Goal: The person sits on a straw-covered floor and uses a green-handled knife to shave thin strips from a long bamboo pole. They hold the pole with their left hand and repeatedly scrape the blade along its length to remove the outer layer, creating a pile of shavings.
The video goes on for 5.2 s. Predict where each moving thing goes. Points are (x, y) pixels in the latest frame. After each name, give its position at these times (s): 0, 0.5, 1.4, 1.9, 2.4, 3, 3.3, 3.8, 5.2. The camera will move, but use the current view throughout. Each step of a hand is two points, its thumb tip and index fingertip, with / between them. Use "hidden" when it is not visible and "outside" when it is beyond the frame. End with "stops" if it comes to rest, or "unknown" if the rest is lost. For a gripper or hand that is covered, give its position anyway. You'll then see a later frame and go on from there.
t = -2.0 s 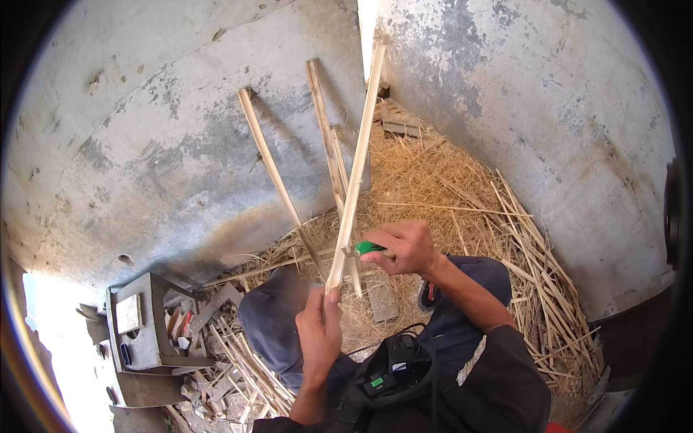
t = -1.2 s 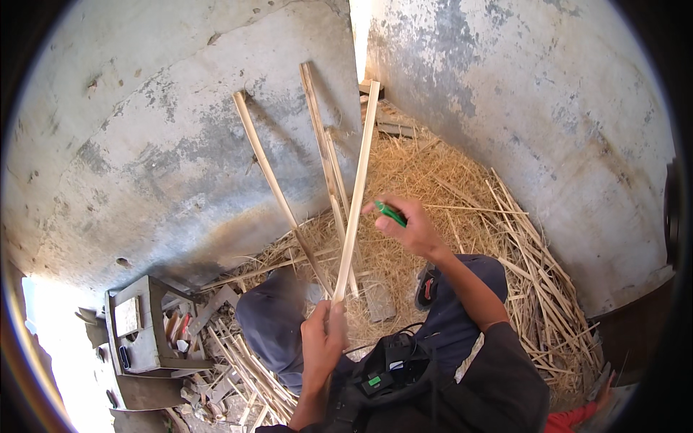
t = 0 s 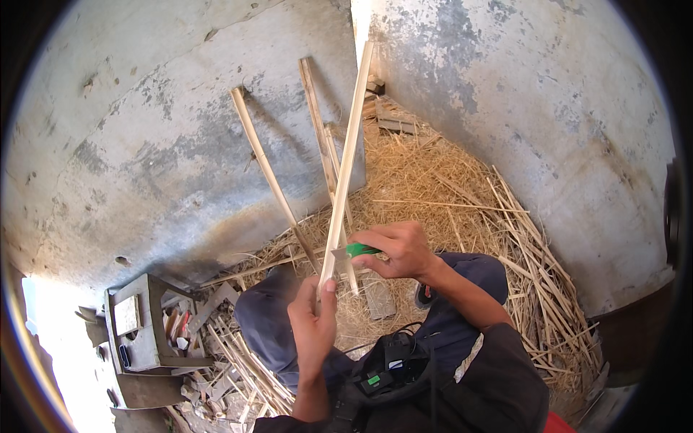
long pale bamboo strip: (345, 179) (349, 179) (361, 203) (362, 183) (369, 181) (370, 191) (392, 230) (345, 203) (346, 204)
green-handled knife: (361, 250) (368, 236) (396, 202) (384, 217) (381, 224) (387, 223) (463, 151) (370, 251) (365, 251)
left hand: (329, 282)/(333, 285) (332, 288)/(337, 294) (352, 287)/(354, 292) (352, 248)/(364, 255) (350, 257)/(356, 270) (347, 274)/(353, 289) (354, 309)/(355, 321) (332, 283)/(339, 306) (332, 286)/(338, 311)
right hand: (353, 264)/(354, 242) (361, 245)/(366, 223) (383, 209)/(386, 194) (374, 227)/(373, 204) (368, 237)/(372, 215) (377, 234)/(385, 213) (455, 142)/(451, 143) (361, 265)/(368, 244) (355, 266)/(367, 243)

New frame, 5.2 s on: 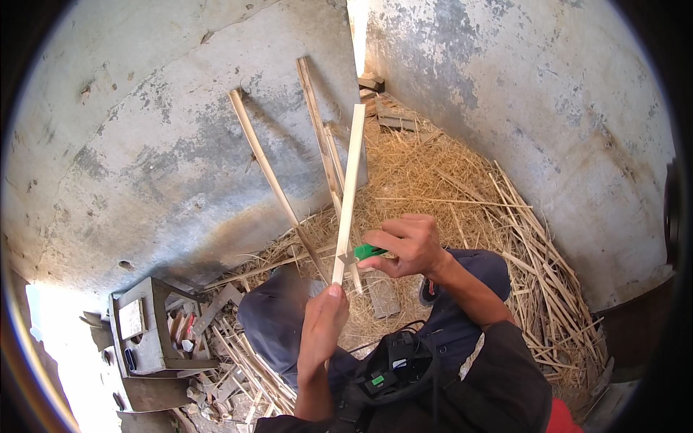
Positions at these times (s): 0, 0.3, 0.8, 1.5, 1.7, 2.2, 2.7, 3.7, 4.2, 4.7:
long pale bamboo strip: (348, 204) (350, 217) (348, 227) (381, 254) (306, 240) (347, 219) (349, 207) (346, 204) (346, 203) (351, 198)
green-handled knife: (367, 251) (383, 213) (383, 196) (434, 137) (411, 158) (380, 220) (365, 249) (370, 226) (398, 212) (372, 248)
left hand: (335, 287)/(341, 311) (338, 290)/(341, 315) (335, 297)/(339, 321) (343, 326)/(339, 349) (307, 303)/(314, 324) (331, 289)/(333, 314) (333, 281)/(339, 308) (335, 278)/(336, 287) (338, 283)/(337, 294) (342, 284)/(346, 294)
right hand: (358, 266)/(369, 243) (372, 224)/(384, 208) (370, 206)/(381, 193) (417, 130)/(421, 134) (401, 157)/(406, 164) (370, 232)/(370, 216) (358, 264)/(356, 242) (361, 234)/(363, 209) (383, 220)/(384, 199) (363, 262)/(367, 238)

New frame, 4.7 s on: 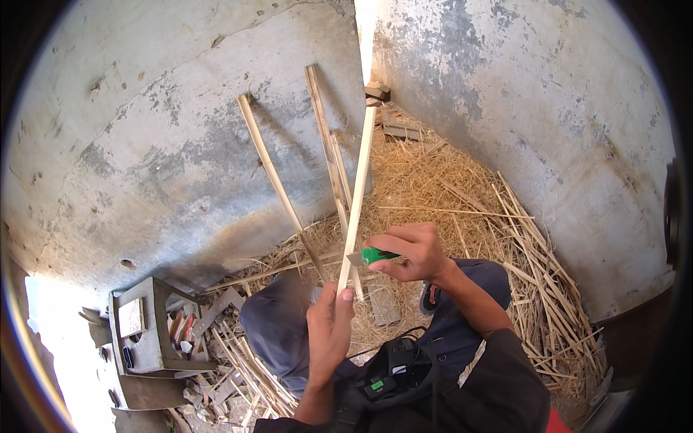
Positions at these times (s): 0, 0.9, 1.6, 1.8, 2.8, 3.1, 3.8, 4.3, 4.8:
long pale bamboo strip: (356, 206) (354, 207) (381, 256) (342, 235) (361, 210) (361, 211) (362, 213) (366, 215) (374, 235)
green-handled knife: (376, 255) (377, 244) (464, 139) (431, 169) (373, 258) (374, 254) (378, 259) (377, 259) (429, 190)
left hand: (346, 290)/(349, 300) (345, 293)/(355, 296) (354, 328)/(358, 337) (334, 306)/(337, 321) (347, 295)/(352, 305) (349, 294)/(351, 304) (348, 300)/(347, 312) (352, 302)/(354, 311) (353, 315)/(353, 325)
right hand: (367, 269)/(371, 245) (373, 253)/(379, 230) (463, 137)/(455, 143) (427, 169)/(421, 168) (362, 274)/(374, 252) (364, 265)/(376, 245) (369, 274)/(380, 254) (365, 274)/(377, 250) (418, 189)/(422, 191)

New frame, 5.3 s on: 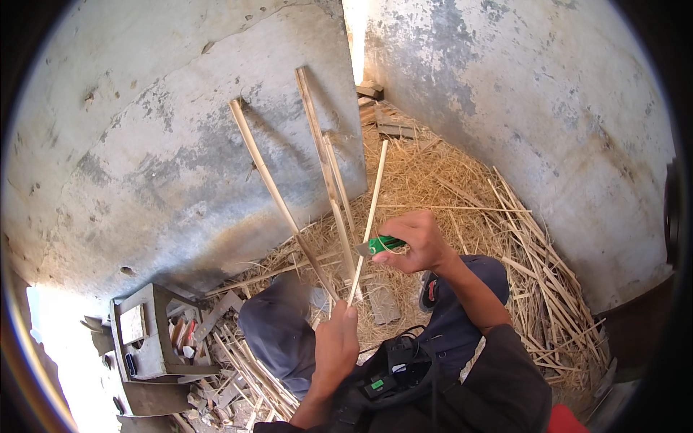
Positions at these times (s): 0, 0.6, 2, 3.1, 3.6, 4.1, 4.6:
long pale bamboo strip: (369, 225) (371, 235) (367, 235) (379, 248) (361, 231) (349, 209) (351, 209)
green-handled knife: (382, 245) (401, 212) (413, 196) (442, 163) (387, 231) (363, 262) (367, 258)
left hand: (351, 309)/(350, 320) (352, 314)/(351, 320) (349, 313)/(344, 319) (355, 319)/(347, 327) (345, 304)/(337, 317) (340, 291)/(330, 309) (343, 291)/(333, 308)
right hand: (371, 260)/(380, 237) (387, 223)/(394, 206) (402, 202)/(405, 194) (433, 168)/(431, 168) (374, 246)/(378, 225) (355, 277)/(361, 257) (358, 272)/(366, 251)

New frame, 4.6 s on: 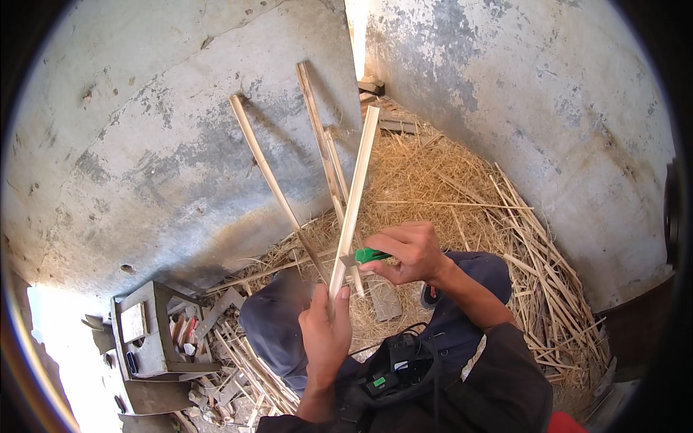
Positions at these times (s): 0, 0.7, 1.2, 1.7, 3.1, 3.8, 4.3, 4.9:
long pale bamboo strip: (353, 206) (359, 227) (379, 254) (354, 220) (353, 213) (355, 217) (353, 236) (376, 231)
green-handled knife: (369, 255) (395, 209) (438, 157) (370, 254) (365, 262) (367, 257) (423, 177) (404, 206)
left hand: (345, 289)/(335, 306) (348, 303)/(339, 314) (352, 323)/(345, 330) (339, 299)/(341, 308) (341, 295)/(336, 308) (343, 300)/(341, 308) (342, 310)/(339, 319) (360, 305)/(349, 295)
right hand: (361, 269)/(368, 248) (382, 219)/(387, 205) (427, 152)/(428, 156) (362, 267)/(368, 246) (357, 277)/(362, 256) (358, 271)/(366, 249) (413, 177)/(414, 175) (378, 223)/(369, 216)

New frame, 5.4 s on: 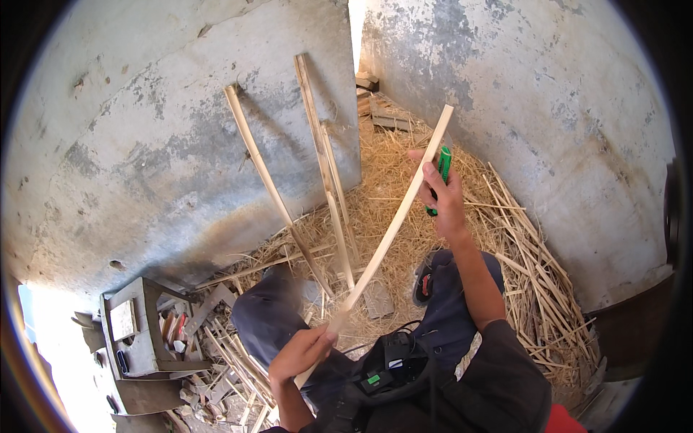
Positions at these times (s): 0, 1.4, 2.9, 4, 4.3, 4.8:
long pale bamboo strip: (392, 229) (356, 156) (348, 160) (360, 161) (353, 164) (383, 194)
green-handled knife: (442, 173) (376, 248) (365, 242) (367, 255) (366, 245) (417, 178)
left hand: (331, 332)/(331, 341) (326, 293)/(338, 312) (322, 308)/(334, 317) (331, 296)/(338, 308) (329, 295)/(338, 311) (341, 316)/(345, 330)
right hand: (427, 164)/(412, 153) (367, 263)/(364, 239) (356, 256)/(366, 232) (356, 267)/(362, 247) (357, 259)/(363, 239) (401, 182)/(403, 177)

